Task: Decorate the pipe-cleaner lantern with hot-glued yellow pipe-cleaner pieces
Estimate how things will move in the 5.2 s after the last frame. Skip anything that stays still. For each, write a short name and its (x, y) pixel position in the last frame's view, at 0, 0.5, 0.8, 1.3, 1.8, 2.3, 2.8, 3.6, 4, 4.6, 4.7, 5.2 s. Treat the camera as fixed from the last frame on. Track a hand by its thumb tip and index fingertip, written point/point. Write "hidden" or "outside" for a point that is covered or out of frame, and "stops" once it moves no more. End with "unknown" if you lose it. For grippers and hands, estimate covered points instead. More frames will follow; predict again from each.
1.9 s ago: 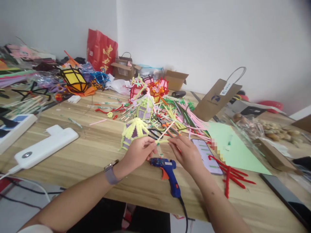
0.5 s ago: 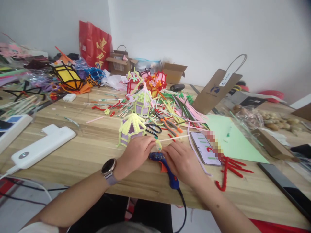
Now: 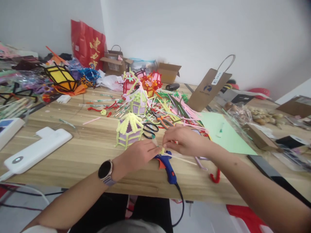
yellow coiled pipe-cleaner piece: (163, 151) (156, 139) (157, 141) (153, 130) (136, 126) (131, 124) (130, 125) (130, 124) (130, 124) (136, 129) (145, 133) (156, 135)
left hand: (157, 152)/(159, 152) (152, 139)/(155, 141) (153, 143)/(155, 142) (153, 136)/(152, 137) (138, 133)/(135, 135) (128, 128)/(127, 116) (128, 128)/(125, 118) (125, 126)/(124, 118) (126, 126)/(125, 119) (126, 129)/(126, 122) (142, 133)/(143, 128) (158, 131)/(156, 133)
right hand: (164, 143)/(166, 149) (160, 142)/(162, 152) (160, 142)/(165, 153) (158, 137)/(158, 143) (132, 137)/(135, 141) (130, 129)/(131, 132) (130, 130)/(131, 136) (129, 130)/(130, 136) (128, 130)/(129, 136) (131, 136)/(138, 139) (139, 143)/(147, 145) (167, 131)/(164, 134)

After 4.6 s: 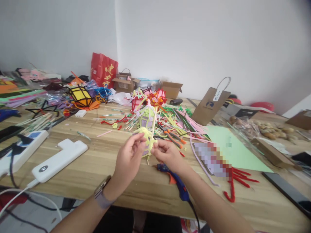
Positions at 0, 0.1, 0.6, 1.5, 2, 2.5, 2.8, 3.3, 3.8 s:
yellow coiled pipe-cleaner piece: (152, 142) (159, 146) (168, 148) (166, 149) (167, 151) (170, 149) (172, 145) (172, 141) (169, 136)
black-handled scissors: (161, 141) (161, 141) (161, 141) (181, 137) (177, 155) (177, 152) (178, 150) (178, 149) (184, 149)
left hand: (143, 142)/(142, 135) (157, 146)/(157, 141) (170, 144)/(168, 146) (167, 143)/(164, 146) (169, 145)/(164, 146) (173, 146)/(169, 145) (174, 143)/(172, 142) (175, 141)/(172, 140) (173, 139)/(169, 139)
right hand: (148, 148)/(153, 152) (155, 155)/(162, 157) (177, 145)/(174, 148) (175, 138)/(174, 127) (170, 156)/(171, 147) (172, 152)/(172, 145) (173, 148)/(175, 143) (174, 146)/(177, 146) (176, 148)/(177, 146)

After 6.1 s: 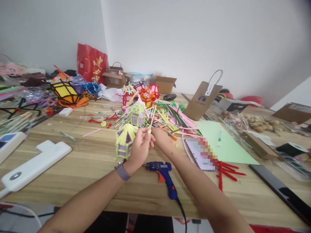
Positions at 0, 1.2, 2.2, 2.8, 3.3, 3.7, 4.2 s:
yellow coiled pipe-cleaner piece: (150, 131) (159, 124) (160, 131) (162, 136) (163, 141) (155, 142) (153, 139)
orange-handled pliers: (170, 135) (174, 134) (170, 139) (167, 141) (164, 138) (162, 135) (152, 139)
left hand: (150, 132)/(150, 132) (160, 124)/(160, 125) (160, 132)/(159, 137) (157, 135)/(158, 140) (171, 136)/(170, 140) (160, 139)/(157, 142) (154, 140)/(155, 144)

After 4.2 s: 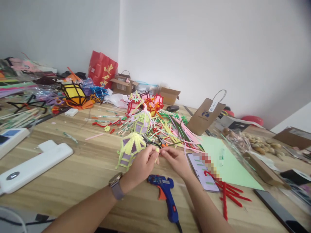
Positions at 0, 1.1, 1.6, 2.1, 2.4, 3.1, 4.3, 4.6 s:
yellow coiled pipe-cleaner piece: (157, 151) (138, 170) stops
blue hot glue gun: (165, 189) (165, 189) (165, 186) (165, 159) (158, 154) (158, 156) (178, 150) (171, 155)
left hand: (159, 152)/(159, 156) (133, 146)/(132, 148) (133, 142)/(131, 143) stops
right hand: (161, 151)/(159, 152) (163, 159)/(166, 164) (166, 195)/(172, 202) (157, 162)/(155, 163) (151, 153)/(149, 161) (152, 156)/(151, 165) (175, 163)/(171, 155) (173, 157)/(165, 162)

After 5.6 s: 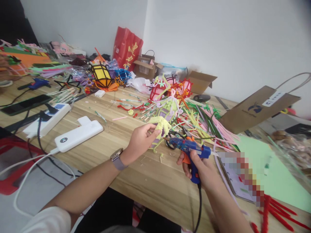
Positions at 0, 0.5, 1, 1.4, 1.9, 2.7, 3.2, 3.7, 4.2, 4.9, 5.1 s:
blue hot glue gun: (193, 152) (192, 152) (191, 154) (192, 156) (192, 155) (192, 156) (198, 154) (190, 147) (189, 145) stops
right hand: (190, 149)/(181, 162) (188, 151)/(181, 164) (183, 155)/(182, 169) (182, 157)/(184, 170) (183, 157)/(185, 172) (184, 157)/(189, 172) (191, 155)/(185, 167) (196, 141)/(181, 151) (194, 139)/(180, 150) stops

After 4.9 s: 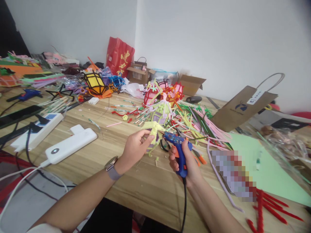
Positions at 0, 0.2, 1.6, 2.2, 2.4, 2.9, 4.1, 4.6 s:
right hand: (183, 139)/(173, 152) (183, 139)/(174, 153) (191, 139)/(174, 154) (188, 138)/(175, 156) (188, 138)/(175, 156) (188, 140)/(173, 155) (186, 140)/(174, 157) (185, 140)/(171, 155)

